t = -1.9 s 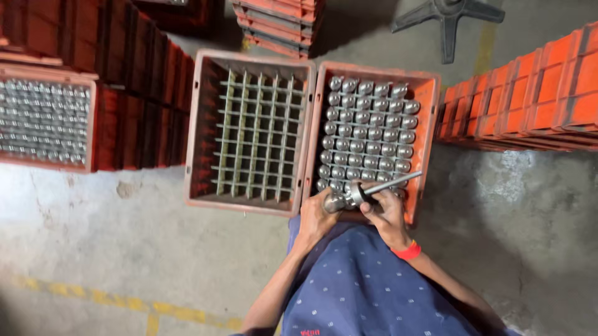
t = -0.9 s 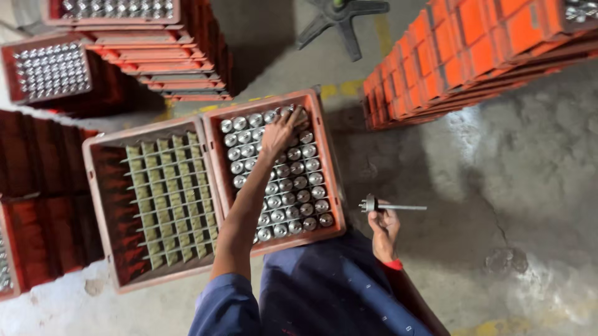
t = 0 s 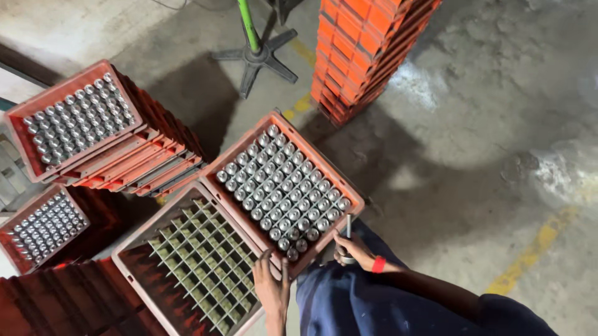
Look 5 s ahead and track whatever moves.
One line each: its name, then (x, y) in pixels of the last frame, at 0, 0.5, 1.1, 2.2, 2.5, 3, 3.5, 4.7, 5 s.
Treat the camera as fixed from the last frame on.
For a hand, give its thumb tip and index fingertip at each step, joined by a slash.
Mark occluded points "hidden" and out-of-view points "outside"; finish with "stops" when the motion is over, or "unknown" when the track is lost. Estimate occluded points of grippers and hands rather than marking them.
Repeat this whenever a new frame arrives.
metal pin gauge with long handle: (348, 238) (324, 227) (380, 156) (432, 135) (457, 110) (417, 121) (389, 128) (405, 134) (395, 149)
orange crate full of metal parts: (283, 194) (279, 185) (342, 200) (403, 192) (432, 162) (383, 146) (362, 146) (373, 153) (373, 153)
shiny cylindrical metal part: (273, 131) (272, 130) (281, 203) hidden hidden (354, 160) (335, 155) hidden hidden
left hand: (285, 258)/(270, 247) (294, 248)/(292, 241) (320, 235)/(295, 244) (387, 261)/(388, 265) (427, 214)/(416, 221) (360, 167)/(356, 172) (342, 159)/(337, 168) (431, 255)/(434, 256) (437, 272)/(441, 276)
right hand: (335, 231)/(339, 249) (303, 225)/(299, 232) (375, 172)/(371, 169) (431, 150)/(428, 146) (456, 126)/(449, 126) (411, 131)/(411, 129) (380, 137)/(383, 132) (393, 142)/(406, 153) (377, 159)/(388, 171)

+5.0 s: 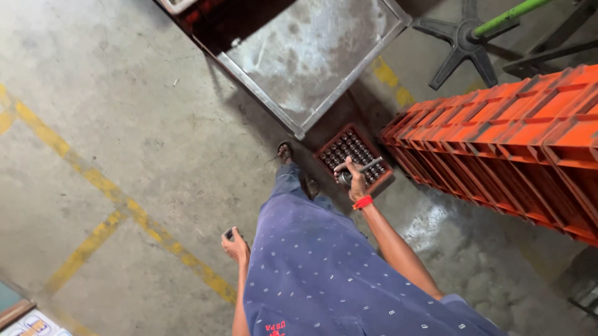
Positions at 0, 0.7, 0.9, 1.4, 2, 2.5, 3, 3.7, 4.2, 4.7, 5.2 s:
metal pin gauge with long handle: (359, 171) (278, 22) (267, 6) hidden hidden hidden (280, 29) (301, 20) outside outside outside
orange crate with mostly empty divider grid: (179, 4) (179, 4) outside (293, 6) (325, 39) (328, 34) (322, 17) stops
left hand: (231, 217)/(227, 222) (159, 149)/(156, 158) (134, 113)/(127, 121) (216, 19)/(202, 2) (228, 29)/(229, 24) outside outside (72, 33)/(80, 48) outside/(51, 1) outside outside
right hand: (347, 151)/(334, 166) outside/(256, 2) outside/(254, 10) (322, 73)/(327, 76) (349, 102)/(354, 105) (337, 45)/(346, 26) (268, 23)/(309, 6) outside outside outside outside

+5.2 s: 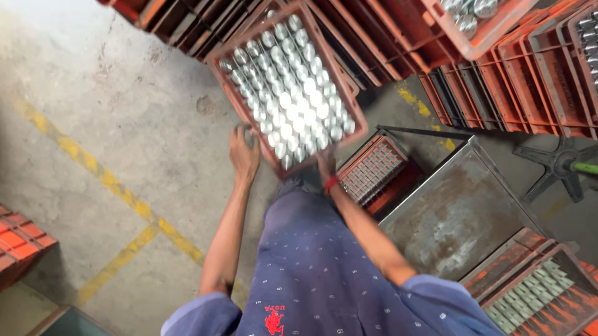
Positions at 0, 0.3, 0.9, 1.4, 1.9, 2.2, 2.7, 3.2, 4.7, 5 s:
metal pin gauge with long handle: (351, 162) (359, 185) (374, 226) (381, 248) (388, 270) (393, 283) (405, 303) (563, 331) hidden hidden
orange crate full of metal parts: (288, 89) (319, 123) (325, 168) (380, 228) (438, 235) (454, 233) (461, 237) (460, 232) (442, 211) (441, 212)
left hand: (258, 123)/(251, 113) (294, 83)/(275, 60) (279, 120)/(276, 124) (360, 168)/(342, 158) (477, 194)/(461, 170) (500, 207)/(494, 182) (471, 227)/(475, 207) (389, 235)/(376, 222) (389, 205)/(368, 195) (388, 202)/(368, 194)
right hand: (309, 129)/(319, 129) (333, 169)/(336, 167) (357, 218)/(363, 223) (386, 274)/(392, 265) (388, 272)/(382, 269) (402, 261)/(398, 258) (412, 285)/(387, 277) (566, 319)/(552, 316) (502, 303)/(502, 295) (501, 305)/(503, 296)

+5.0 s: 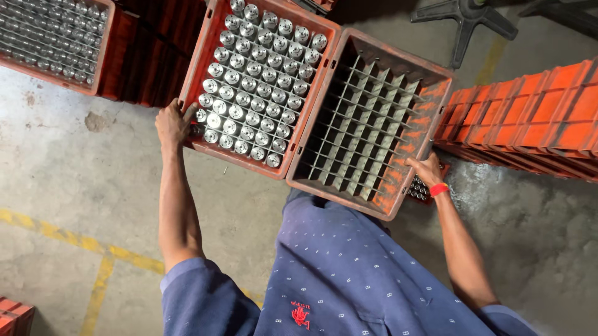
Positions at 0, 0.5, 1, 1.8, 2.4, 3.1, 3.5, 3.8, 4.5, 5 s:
metal pin gauge with long handle: hidden hidden hidden (477, 167) (381, 186) (357, 182) (364, 165) (379, 172) (380, 165) (365, 173)
shiny cylindrical metal part: (273, 161) (273, 161) (273, 161) (273, 161) (277, 157) (270, 137) (316, 165) (344, 178) (322, 175) (307, 172)
left hand: (201, 99)/(183, 103) (202, 100)/(184, 102) (205, 100)/(186, 102) (264, 154)/(256, 141) (279, 158)/(285, 152) (281, 159)/(283, 138) (321, 174)/(318, 165) (343, 188)/(342, 172) (296, 183)/(303, 175) (263, 159)/(274, 141)
right hand: (402, 158)/(407, 150) (403, 157)/(408, 149) (403, 156)/(408, 151) (470, 144)/(448, 145) (364, 191)/(359, 175) (333, 186)/(341, 171) (338, 175)/(347, 154) (354, 187)/(360, 161) (358, 175)/(363, 160) (343, 180)/(349, 166)

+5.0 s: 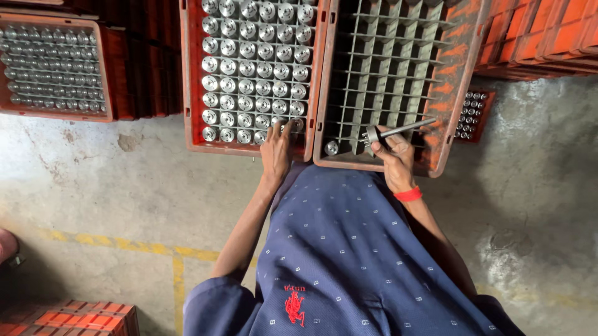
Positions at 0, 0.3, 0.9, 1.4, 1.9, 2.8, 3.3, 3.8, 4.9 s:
metal pin gauge with long handle: (396, 131) (394, 132) (411, 126) (404, 138) (420, 121) (397, 132) (406, 138) (434, 115) (401, 131)
shiny cylindrical metal part: (296, 124) (295, 126) (365, 151) (379, 163) (344, 148) (350, 147) stops
shiny cylindrical metal part: (297, 108) (297, 108) (297, 108) (297, 108) (297, 108) (285, 111) (372, 157) (362, 150) (365, 148)
shiny cylindrical metal part: (298, 91) (298, 91) (298, 91) (298, 91) (298, 91) (298, 91) (298, 91) (298, 91) (294, 109)
left hand: (284, 141)/(291, 120) (299, 134)/(292, 118) (361, 154)/(355, 148) (383, 173)/(370, 159) (331, 161)/(338, 152) (314, 120)/(306, 110) (382, 167)/(377, 149) (349, 160)/(360, 141) (312, 110)/(311, 107)
right hand: (372, 144)/(376, 127) (371, 147)/(375, 130) (385, 152)/(385, 127) (390, 165)/(385, 142) (396, 138)/(400, 119) (376, 150)/(377, 129) (389, 162)/(385, 140) (408, 133)/(412, 113) (381, 147)/(383, 129)

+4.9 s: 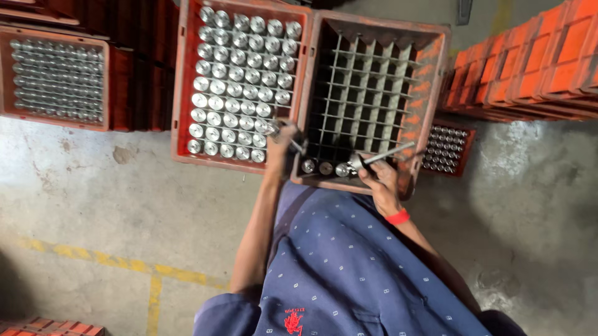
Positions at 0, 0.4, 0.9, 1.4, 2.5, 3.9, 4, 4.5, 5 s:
metal pin gauge with long handle: (377, 157) (380, 159) (405, 149) (395, 160) (383, 154) (393, 156) (390, 157) (378, 152) (384, 165)
shiny cylindrical metal part: (276, 128) (347, 176) (355, 172) (358, 172) (358, 172) (358, 172) (358, 172) hidden hidden
shiny cylindrical metal part: (282, 97) (282, 97) (282, 97) (282, 97) (346, 171) hidden hidden hidden hidden
shiny cylindrical metal part: (285, 80) (285, 80) (285, 80) (285, 80) (285, 80) (285, 81) (285, 82) (310, 142) (358, 181)
left hand: (293, 131)/(294, 129) (357, 184)/(345, 173) (343, 181)/(351, 162) (298, 138)/(301, 125) (348, 180)/(343, 169) (294, 81)/(283, 62) (296, 82)/(284, 67) (330, 143)/(317, 148) (367, 192)/(360, 176)
right hand: (358, 171)/(361, 154) (361, 180)/(361, 158) (384, 164)/(387, 148) (374, 171)/(379, 156) (363, 174)/(364, 151) (371, 169)/(375, 152) (369, 170)/(374, 153) (357, 172)/(360, 151) (369, 186)/(368, 165)

